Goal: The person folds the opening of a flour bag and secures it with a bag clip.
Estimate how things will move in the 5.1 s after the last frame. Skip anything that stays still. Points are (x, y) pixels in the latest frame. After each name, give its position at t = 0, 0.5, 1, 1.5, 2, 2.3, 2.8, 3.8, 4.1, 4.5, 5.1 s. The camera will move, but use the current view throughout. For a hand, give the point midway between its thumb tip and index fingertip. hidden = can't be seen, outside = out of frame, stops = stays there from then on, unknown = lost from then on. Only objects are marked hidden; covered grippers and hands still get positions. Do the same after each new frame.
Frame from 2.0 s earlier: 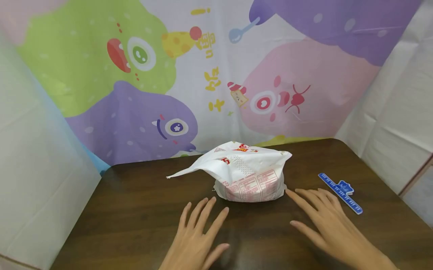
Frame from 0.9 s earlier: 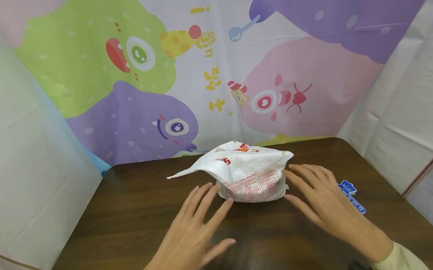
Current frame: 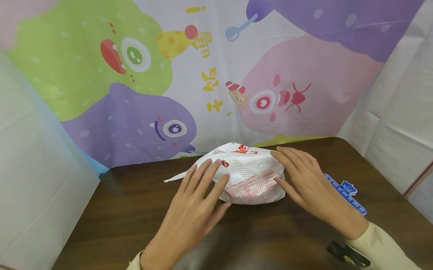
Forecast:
left hand: (226, 186) (226, 175) (222, 172) (223, 177) (223, 178) (218, 175) (223, 174) (227, 165) (228, 161) (229, 154) (230, 145)
right hand: (268, 164) (266, 161) (272, 159) (273, 162) (273, 161) (274, 161) (276, 159) (277, 159) (274, 157) (271, 153) (257, 147)

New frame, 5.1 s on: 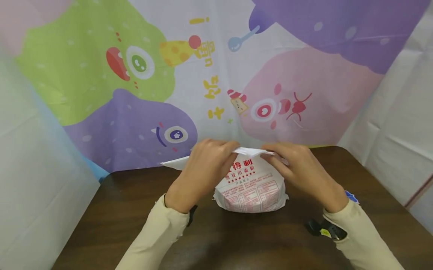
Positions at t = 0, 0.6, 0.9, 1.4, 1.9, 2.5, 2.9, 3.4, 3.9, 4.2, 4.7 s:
white flour bag with red print: (249, 181) (244, 177) (242, 177) (239, 173) (244, 167) (246, 164) stops
left hand: (231, 152) (201, 159) (183, 164) (181, 154) (189, 137) (190, 135) (202, 129) (215, 126) (214, 117) (213, 117) (206, 123)
right hand: (257, 154) (246, 149) (251, 148) (257, 146) (272, 138) (278, 137) (283, 147) (287, 151) (288, 150) (287, 154) (287, 157)

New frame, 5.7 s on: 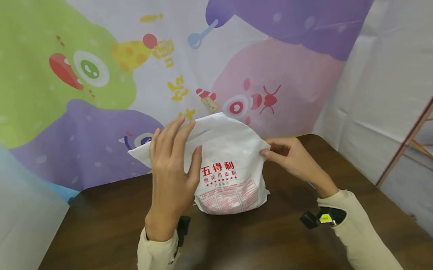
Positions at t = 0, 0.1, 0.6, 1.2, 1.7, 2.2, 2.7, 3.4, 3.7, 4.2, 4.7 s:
white flour bag with red print: (223, 166) (223, 166) (222, 165) (223, 173) (222, 173) (222, 173) (227, 176) stops
left hand: (195, 136) (196, 135) (197, 133) (199, 138) (195, 139) (190, 138) (206, 148) (201, 151) (198, 152) (195, 157) (210, 156)
right hand: (256, 152) (256, 151) (254, 152) (253, 150) (255, 150) (256, 149) (255, 155) (257, 161) (260, 160) (250, 155) (249, 154)

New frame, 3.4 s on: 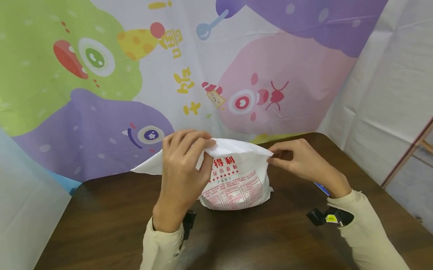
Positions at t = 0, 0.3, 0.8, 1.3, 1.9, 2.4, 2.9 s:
left hand: (208, 146) (205, 147) (201, 152) (217, 151) (202, 147) (202, 156) (212, 151)
right hand: (263, 158) (265, 158) (256, 152) (255, 151) (255, 155) stops

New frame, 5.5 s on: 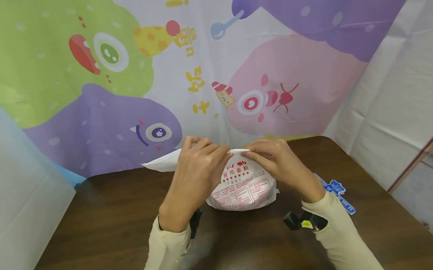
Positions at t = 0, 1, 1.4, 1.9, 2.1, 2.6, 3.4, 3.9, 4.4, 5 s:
left hand: (227, 152) (227, 151) (227, 151) (227, 151) (226, 150) (225, 150) (216, 155) (217, 153) (214, 156) (217, 153)
right hand: (240, 154) (252, 156) (259, 157) (262, 157) (264, 157) (269, 155) (269, 155) (270, 155) (273, 153) (284, 158)

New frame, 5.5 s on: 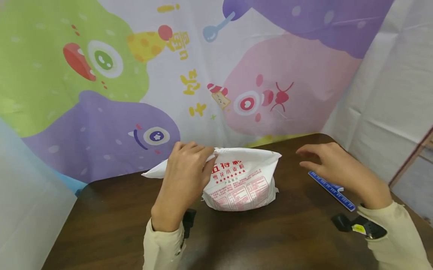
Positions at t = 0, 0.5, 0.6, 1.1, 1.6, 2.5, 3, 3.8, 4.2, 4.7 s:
blue bag clip: (332, 191) (332, 191) (332, 191) (332, 191) (332, 188) hidden hidden (332, 180) (328, 171) (327, 165)
right hand: (292, 157) (307, 157) (309, 159) (318, 168) (325, 178) unknown

